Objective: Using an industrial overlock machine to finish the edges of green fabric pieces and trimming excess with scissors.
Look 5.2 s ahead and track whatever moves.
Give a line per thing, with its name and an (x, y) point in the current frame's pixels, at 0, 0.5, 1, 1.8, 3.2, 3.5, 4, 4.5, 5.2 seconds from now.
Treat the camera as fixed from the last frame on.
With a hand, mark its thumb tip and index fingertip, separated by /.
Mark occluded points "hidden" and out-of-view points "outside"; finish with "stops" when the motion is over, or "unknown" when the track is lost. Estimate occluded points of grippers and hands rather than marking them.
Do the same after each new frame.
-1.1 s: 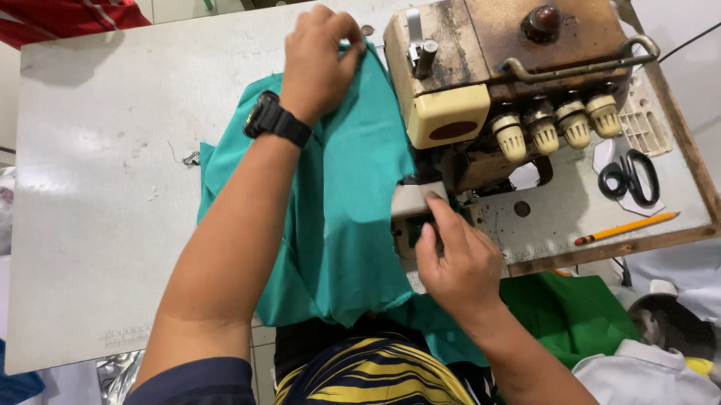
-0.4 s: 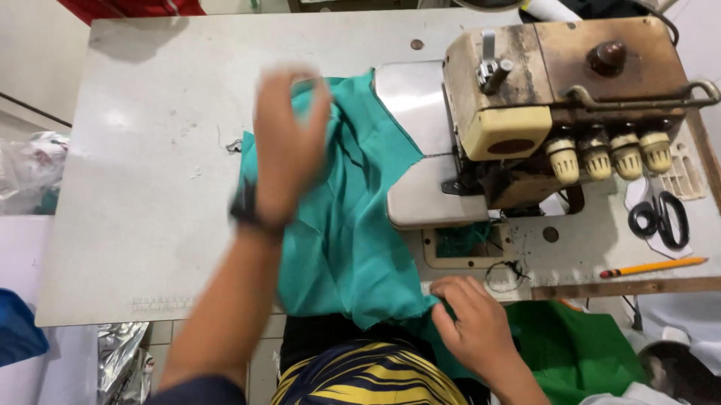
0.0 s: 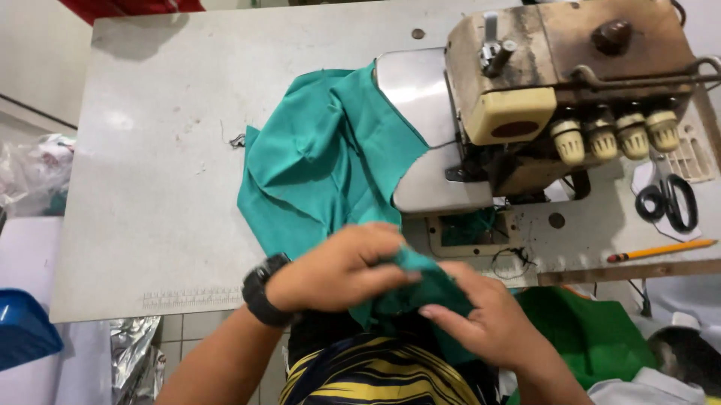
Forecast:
teal fabric garment: (332, 186) (370, 199) (367, 207) (361, 191) (381, 199) (380, 195) (361, 187) (352, 204) (358, 189)
left hand: (411, 273)/(411, 277) (389, 14)/(387, 11) (441, 185)/(446, 153) (452, 189)/(446, 169) (446, 87)/(429, 91) (436, 39)/(425, 39) (321, 246)/(313, 230) (425, 88)/(430, 63) (431, 42)/(428, 39)
right hand: (432, 305)/(431, 276) (429, 307)/(420, 270) (448, 272)/(441, 259) (465, 276)/(455, 270) (481, 257)/(462, 250) (469, 237)/(451, 234) (464, 242)/(450, 235) (478, 256)/(460, 241) (469, 232)/(451, 226)

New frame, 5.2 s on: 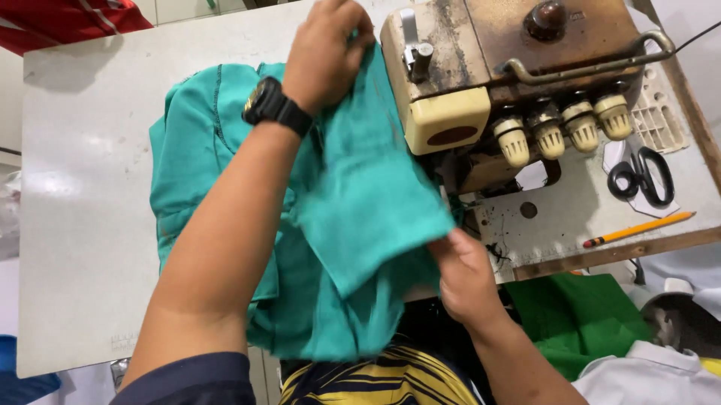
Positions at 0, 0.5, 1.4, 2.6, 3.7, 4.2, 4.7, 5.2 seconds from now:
teal fabric garment: (310, 202) (296, 192) (271, 152) (221, 123) (190, 191) (190, 201) (185, 209) (215, 198)
black-handled scissors: (639, 170) (639, 170) (639, 170) (639, 170) hidden (413, 255) (398, 255) (622, 386)
left hand: (368, 36)/(364, 33) (276, 223)/(240, 193) (387, 111)/(384, 100) (287, 17)/(281, 23) (194, 290)/(190, 294) (176, 313)/(171, 315) (128, 326)/(121, 324) (164, 295)/(160, 300)
right hand: (428, 235)/(412, 229) (436, 235)/(419, 232) (429, 242)/(447, 271) (528, 216)/(527, 205) unknown

